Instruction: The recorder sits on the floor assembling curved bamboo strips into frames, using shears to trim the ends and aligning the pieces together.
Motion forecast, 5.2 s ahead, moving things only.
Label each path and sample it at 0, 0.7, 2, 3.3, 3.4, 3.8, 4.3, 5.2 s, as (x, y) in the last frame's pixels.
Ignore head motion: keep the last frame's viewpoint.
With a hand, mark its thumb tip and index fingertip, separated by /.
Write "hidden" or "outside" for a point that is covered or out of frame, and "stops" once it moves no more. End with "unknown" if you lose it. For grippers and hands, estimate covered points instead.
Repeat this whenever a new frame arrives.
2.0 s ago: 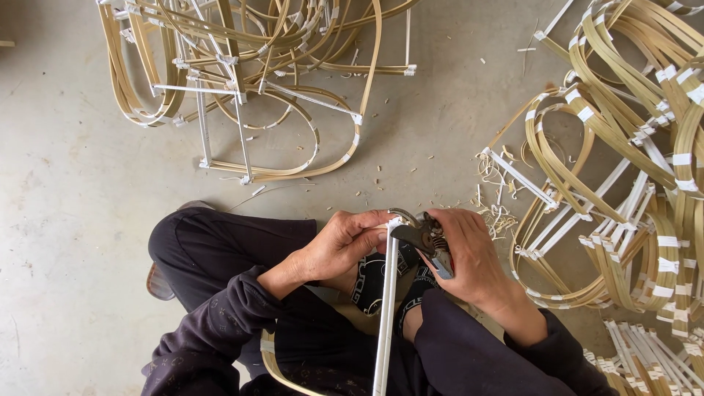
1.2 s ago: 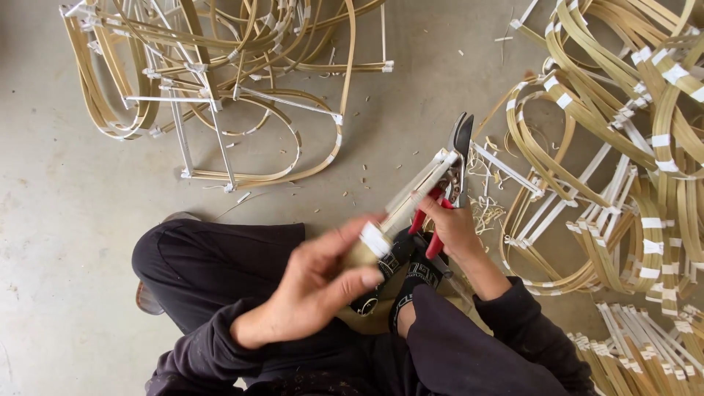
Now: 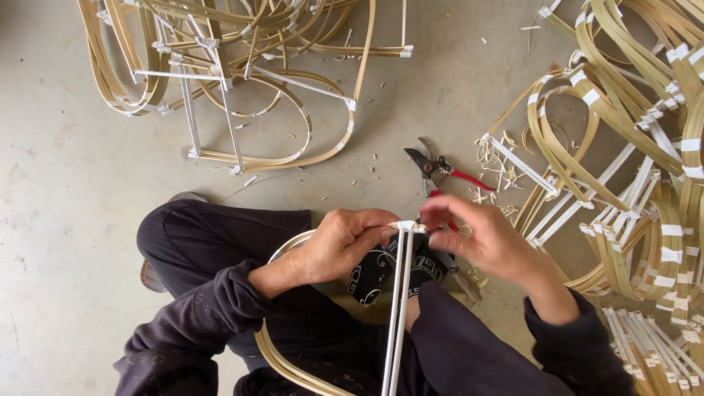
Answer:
red-handled pruning shears: (438, 174) (438, 174) (438, 174) (438, 166) (441, 166) (466, 198) (427, 203) (429, 196)
U-shaped bamboo frame with white crossbar: (336, 308) (323, 323) (318, 320) (361, 279) (361, 278) (362, 264) (370, 282) (355, 273)
left hand: (389, 231)/(401, 226) (397, 291)/(403, 275) (398, 292)/(403, 278) (377, 187)/(394, 167) (375, 187)/(391, 168) (381, 184)/(396, 163) (393, 191)/(403, 167) (391, 192)/(408, 177)
right hand: (431, 242)/(419, 217) (424, 299)/(421, 286) (422, 305)/(416, 292) (433, 198)/(462, 155) (440, 195)/(463, 158) (455, 218)/(464, 182) (435, 212)/(446, 182) (431, 214)/(431, 169)

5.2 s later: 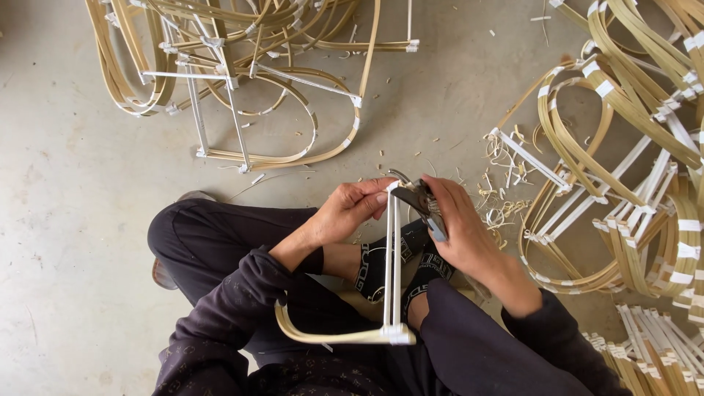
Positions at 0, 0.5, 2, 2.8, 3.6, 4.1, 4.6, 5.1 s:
red-handled pruning shears: (424, 205) (423, 196) (426, 153) stops
U-shaped bamboo frame with white crossbar: (352, 280) (368, 255) (484, 178) (493, 180) (513, 112) (497, 174) (477, 176) (351, 107)
left hand: (387, 199)/(404, 184) (392, 187)/(408, 178) (421, 237)/(444, 185) (441, 277)/(464, 254) (359, 159)/(366, 114) (405, 199)/(410, 146) (406, 216)/(418, 170) (309, 173)/(311, 148)
right hand: (429, 219)/(427, 175) (417, 202)/(422, 178) (474, 165)/(462, 154) (438, 174)/(458, 158) (527, 220)/(556, 192) (471, 315)/(510, 267) (457, 323)/(463, 290) (412, 257)/(407, 202)

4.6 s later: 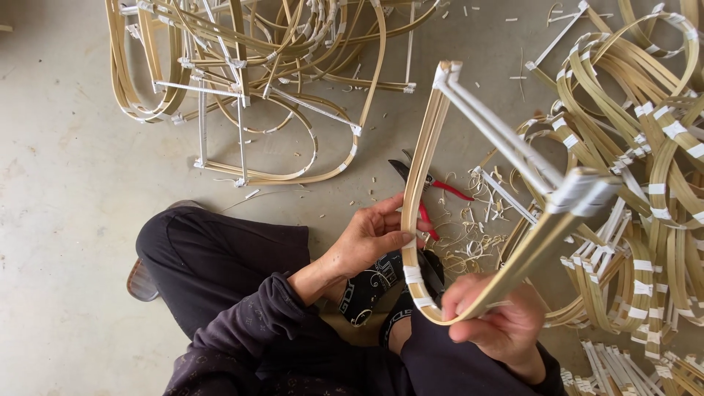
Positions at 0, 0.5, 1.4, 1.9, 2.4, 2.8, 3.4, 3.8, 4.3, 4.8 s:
red-handled pruning shears: (425, 187) (425, 187) (425, 187) (425, 187) (425, 187) (425, 187) (425, 187) (425, 187) (425, 187) (413, 178)
U-shaped bamboo frame with white crossbar: (484, 204) (369, 134) outside outside outside hidden hidden hidden hidden hidden
U-shaped bamboo frame with white crossbar: hidden hidden hidden (610, 161) (586, 161) (426, 219) (448, 209) (460, 219) (395, 204) (330, 265)
left hand: (409, 238)/(422, 196) (318, 189)/(323, 167) (303, 174)/(334, 157) (292, 117)/(308, 98) (349, 209)/(361, 191) (349, 177)/(376, 180) (389, 280)/(417, 277) (382, 305)/(408, 298) (339, 152)/(328, 111) (360, 180)/(375, 166)
right hand: (460, 336)/(464, 307) (413, 276)/(410, 225) (389, 270)/(378, 254) (446, 215)/(442, 198) (538, 172)/(546, 164) (435, 283)/(428, 269) (422, 215)/(416, 210) (425, 216)/(430, 201) (417, 289)/(426, 270) (406, 206)/(427, 173)

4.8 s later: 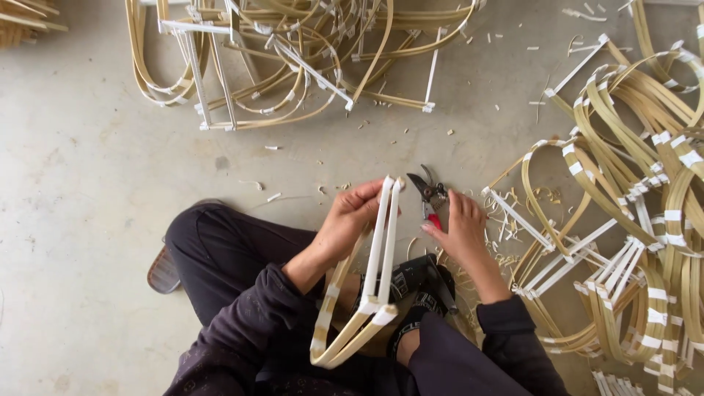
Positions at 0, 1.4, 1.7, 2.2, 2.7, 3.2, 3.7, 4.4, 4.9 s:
red-handled pruning shears: (432, 200) (437, 254) (430, 257) (432, 263) (425, 247) (482, 220) (469, 231) (571, 263) (457, 219)
U-shaped bamboo frame with white crossbar: (357, 275) (357, 321) (355, 324) (348, 332) (342, 310) (437, 226) (379, 271) (358, 335) (337, 234)
left hand: (384, 197)/(399, 185) (392, 255)/(408, 239) (391, 246)/(405, 228) (394, 257)/(412, 245) (385, 241)/(401, 227) (389, 266)/(395, 217) (422, 236)/(424, 213) (401, 254)/(419, 246) (364, 168)/(379, 157)
right hand: (423, 227)/(446, 196) (438, 266)/(450, 229) (432, 270)/(436, 226) (423, 274)/(433, 234) (424, 251)/(430, 244) (450, 232)/(445, 223) (432, 244)/(432, 234) (501, 257)/(537, 231) (441, 237)/(473, 205)

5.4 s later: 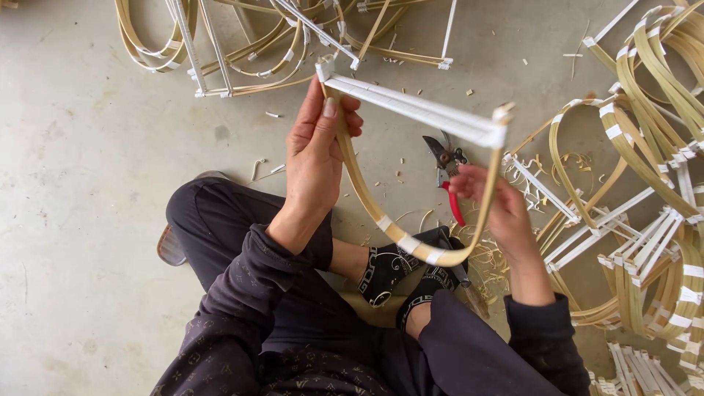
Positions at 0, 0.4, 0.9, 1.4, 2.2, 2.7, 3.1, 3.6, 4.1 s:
U-shaped bamboo frame with white crossbar: (418, 171) (485, 167) (504, 165) (462, 174) outside hidden hidden hidden hidden
U-shaped bamboo frame with white crossbar: hidden hidden hidden hidden (612, 153) (593, 143) (441, 179) (469, 196) (518, 222)
left hand: (330, 108)/(329, 69) (390, 210)/(392, 156) (386, 200)/(396, 151) (429, 201)/(437, 163) outside (327, 129)/(339, 116) (338, 146)/(366, 131) (408, 272)/(431, 255) (424, 296)/(446, 287)
right hand: (476, 186)/(460, 169) (509, 187)/(492, 168) (513, 199)/(514, 173) (523, 279)/(502, 258) (507, 179)/(504, 170) (553, 158)/(561, 156) (437, 265)/(450, 243) (463, 195)/(461, 186) (475, 190)/(488, 176)

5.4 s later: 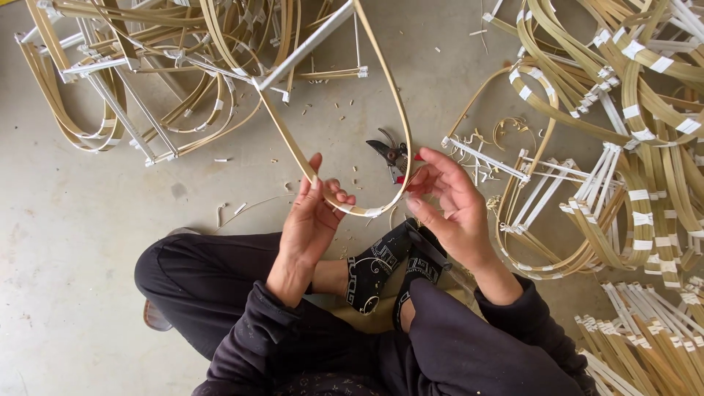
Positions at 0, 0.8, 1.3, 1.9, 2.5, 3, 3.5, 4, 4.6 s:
U-shaped bamboo frame with white crossbar: (343, 116) (364, 133) (347, 115) (337, 109) (342, 110) (343, 110) (341, 109) (342, 110) (368, 121)
left hand: (315, 180)/(320, 155) (345, 198)/(357, 184) (331, 188)/(339, 169) (331, 190)/(327, 165) (331, 186)/(337, 165) (332, 187)/(330, 164) (331, 184)/(332, 162) (332, 186)/(332, 165) (340, 189)/(340, 163)
right hand: (409, 204)/(417, 156) (429, 211)/(434, 206) (410, 210)/(414, 190) (414, 194)/(414, 189) (409, 212)/(407, 185) (416, 190)/(410, 189) (392, 210)/(399, 183) (413, 194)/(407, 190) (412, 177)/(407, 183)

